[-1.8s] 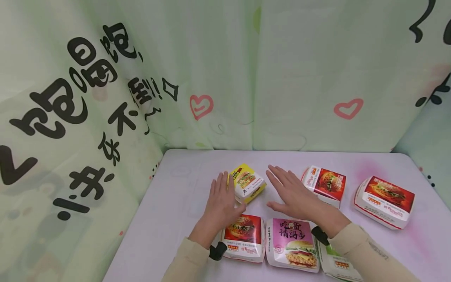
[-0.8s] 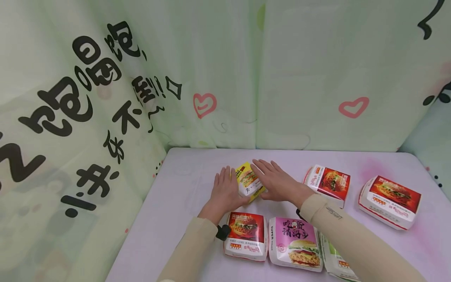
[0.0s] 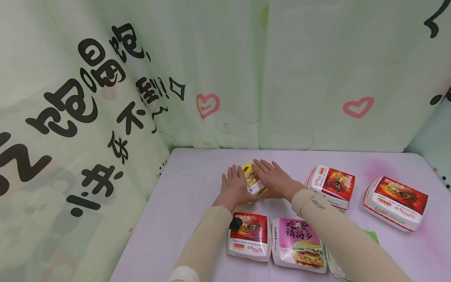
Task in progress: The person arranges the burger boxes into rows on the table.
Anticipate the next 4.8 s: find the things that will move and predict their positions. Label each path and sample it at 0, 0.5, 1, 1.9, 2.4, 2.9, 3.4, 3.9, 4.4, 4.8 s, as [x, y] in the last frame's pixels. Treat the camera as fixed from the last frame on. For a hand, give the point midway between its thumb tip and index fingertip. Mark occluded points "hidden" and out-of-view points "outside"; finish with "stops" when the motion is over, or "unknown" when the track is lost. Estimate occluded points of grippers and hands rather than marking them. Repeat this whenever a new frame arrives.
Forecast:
yellow burger box: [252, 182] [252, 181] [252, 180] [251, 187] [251, 191] [250, 193] stops
left hand: [254, 180] [254, 182] [253, 180] [252, 186] [251, 191] [250, 193] [253, 193] [253, 190] [262, 185] [273, 182]
right hand: [263, 180] [264, 182] [263, 180] [259, 186] [259, 191] [258, 191] [258, 190] [259, 188] [280, 181] [294, 180]

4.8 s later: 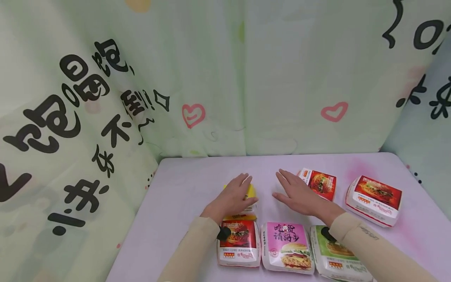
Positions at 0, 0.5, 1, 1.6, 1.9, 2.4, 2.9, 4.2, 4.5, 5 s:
red and white burger box: [316, 188] [316, 188] [316, 188] [315, 189] [316, 187] [315, 188] [315, 188] [303, 185] [294, 188] [288, 194]
left hand: [260, 187] [273, 185] [286, 185] [298, 187] [304, 191] [308, 194] [305, 194] [302, 190] [295, 188] [290, 191]
right hand: [280, 183] [295, 182] [312, 181] [318, 186] [318, 189] [320, 188] [317, 189] [308, 184] [302, 187] [294, 192]

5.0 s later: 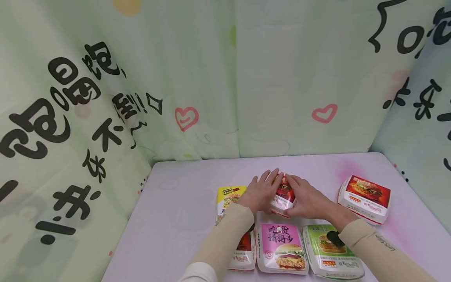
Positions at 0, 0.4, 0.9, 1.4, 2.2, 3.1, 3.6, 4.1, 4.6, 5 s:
red and white burger box: [282, 195] [280, 196] [278, 196] [276, 198] [275, 202] stops
left hand: [283, 192] [281, 191] [279, 193] [278, 195] [279, 200] [277, 200] [279, 199] [278, 201] [278, 202] [280, 198]
right hand: [287, 193] [286, 194] [284, 195] [281, 197] [281, 201] [282, 201] [281, 202] [281, 203] [287, 198] [299, 192]

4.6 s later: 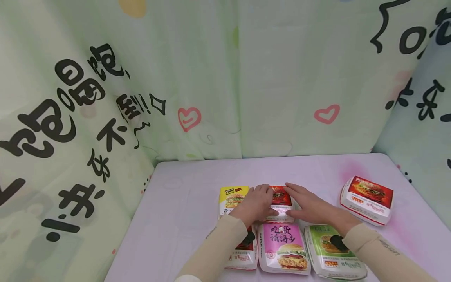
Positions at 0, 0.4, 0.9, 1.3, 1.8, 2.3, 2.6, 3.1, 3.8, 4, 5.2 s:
red and white burger box: [367, 200] [367, 200] [367, 200] [367, 200] [367, 200] [369, 200] [369, 200] [370, 201] [364, 197] [357, 196] [328, 193]
left hand: [280, 202] [282, 198] [293, 190] [301, 184] [325, 185] [346, 193] [356, 201] [359, 209] [354, 207] [351, 203] [328, 193]
right hand: [289, 198] [301, 192] [320, 190] [344, 188] [361, 194] [366, 198] [367, 201] [373, 203] [369, 200] [362, 198] [337, 194]

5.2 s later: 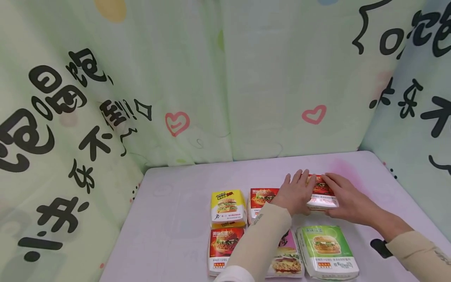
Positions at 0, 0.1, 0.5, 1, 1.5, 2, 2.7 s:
red and white burger box: [318, 193] [317, 193] [315, 195] [313, 198] [311, 201] stops
left hand: [318, 193] [317, 193] [315, 194] [314, 198] [312, 201] [311, 203] [310, 204]
right hand: [327, 194] [327, 193] [325, 194] [320, 198] [317, 200] [314, 202] [313, 204]

